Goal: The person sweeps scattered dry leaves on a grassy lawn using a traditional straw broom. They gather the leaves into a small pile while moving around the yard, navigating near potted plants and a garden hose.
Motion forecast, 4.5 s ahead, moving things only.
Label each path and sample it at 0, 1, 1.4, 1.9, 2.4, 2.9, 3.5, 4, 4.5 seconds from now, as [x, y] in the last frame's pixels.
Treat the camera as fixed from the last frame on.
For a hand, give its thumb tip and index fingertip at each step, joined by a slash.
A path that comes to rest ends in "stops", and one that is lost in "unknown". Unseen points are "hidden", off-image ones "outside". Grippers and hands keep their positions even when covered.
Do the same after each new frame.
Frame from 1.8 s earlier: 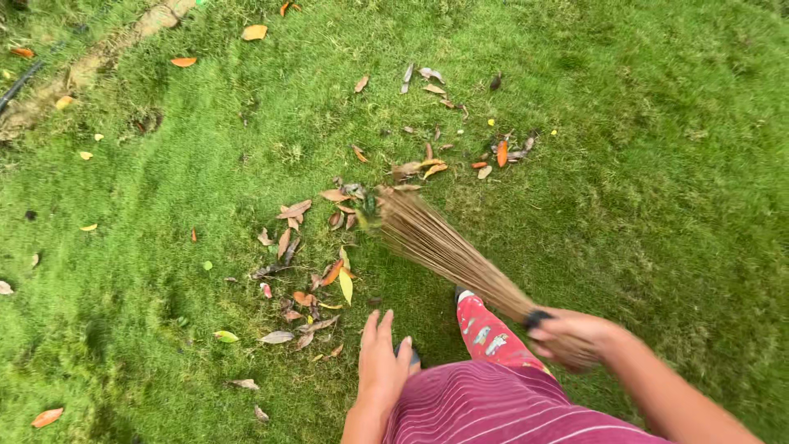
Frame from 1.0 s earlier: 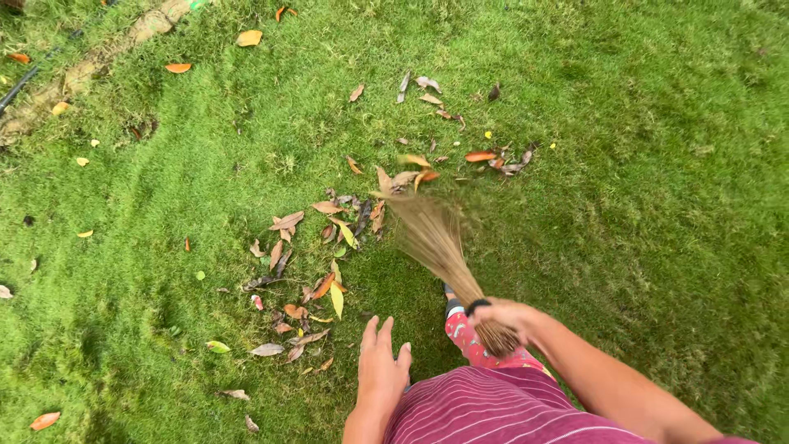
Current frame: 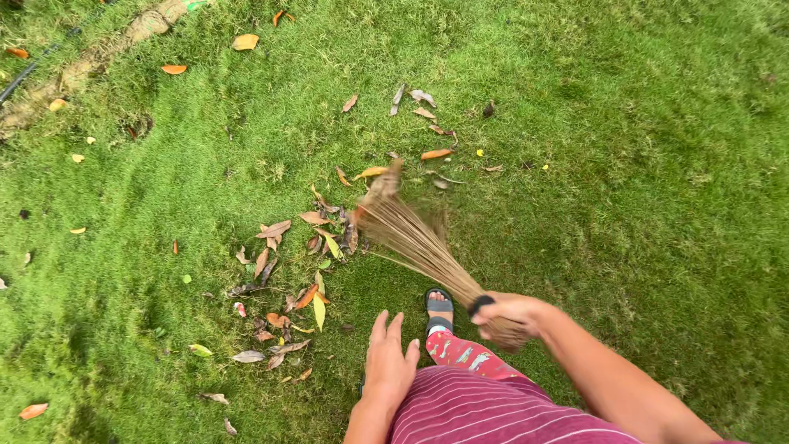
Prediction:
straw broom: [434, 261] [481, 238] [590, 192] [443, 232] [514, 226] [401, 271] [509, 197] [453, 223] [561, 137]
long orange leaf: [436, 154] [436, 154] [436, 154] [436, 154] [436, 154] [436, 154] [436, 154] [307, 168] [291, 192]
left hand: [414, 344]/[396, 316] [417, 330]/[400, 303] [413, 327]/[393, 302] [416, 336]/[396, 311] [401, 354]/[382, 328] [402, 354]/[385, 326] [409, 331]/[389, 306] [413, 315]/[395, 290] [414, 282]/[398, 259]
right hand: [478, 321]/[471, 308] [538, 292]/[529, 287] [602, 253]/[602, 247] [487, 279]/[482, 271] [524, 285]/[527, 278] [479, 313]/[464, 312] [493, 230]/[495, 239] [537, 277]/[520, 269] [556, 171]/[559, 180]

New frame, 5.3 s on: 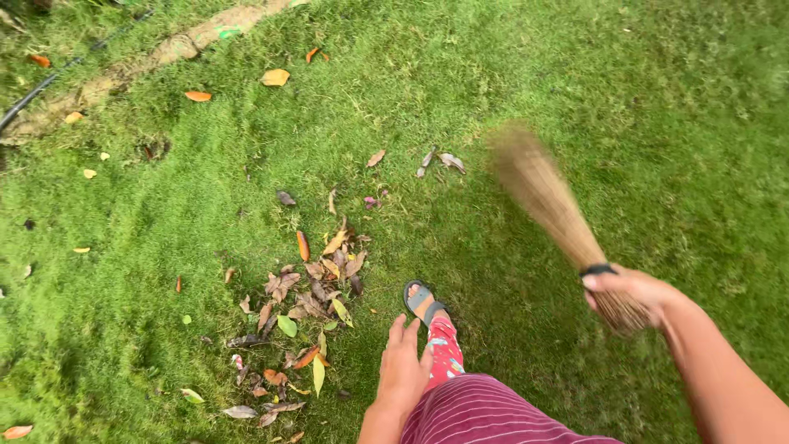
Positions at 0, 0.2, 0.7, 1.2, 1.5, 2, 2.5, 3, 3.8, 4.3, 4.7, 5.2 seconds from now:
straw broom: [567, 226] [535, 204] [412, 249] [503, 157] [403, 177] [520, 59] [406, 103] outside [428, 18] [352, 76] outside [297, 76]
left hand: [429, 350]/[412, 321] [426, 344]/[410, 318] [428, 301]/[409, 272] [425, 297]/[405, 275] [432, 255]/[409, 239] [453, 177]/[429, 163] [470, 154]/[444, 141] [458, 130]/[434, 116] [429, 91]/[414, 81] [366, 92]/[348, 84] [343, 88]/[326, 78] [306, 82]/[291, 72]
right hand: [581, 283]/[580, 281] [517, 240]/[518, 250] [479, 296]/[463, 297] [490, 204]/[493, 211] [434, 212]/[434, 222] [538, 100]/[538, 109] [461, 121]/[456, 134] [530, 37]/[530, 47] [478, 51]/[474, 60] [381, 95]/[385, 105] [435, 25]/[442, 37] [333, 88]/[341, 101]

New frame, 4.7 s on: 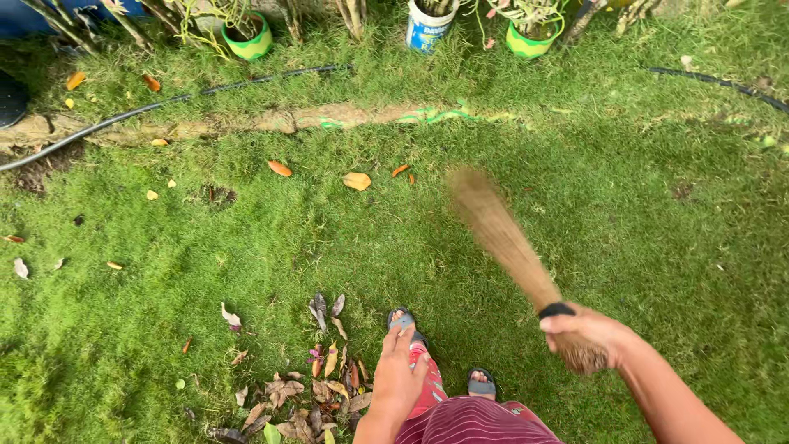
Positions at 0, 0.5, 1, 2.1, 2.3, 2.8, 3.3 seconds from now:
straw broom: [518, 261] [379, 280] [542, 220] [484, 133] [404, 163] [423, 162] [333, 187]
left hand: [423, 356]/[409, 326] [389, 337]/[377, 308] [378, 322]/[368, 298] [404, 250]/[383, 237] [407, 245]/[385, 232] [385, 227]/[368, 213] [335, 223]/[319, 213]
right hand: [541, 327]/[541, 320] [412, 320]/[413, 326] [544, 269]/[551, 280] [471, 164]/[475, 171] [407, 187]/[411, 193] [460, 179]/[459, 190] [346, 200]/[348, 209]

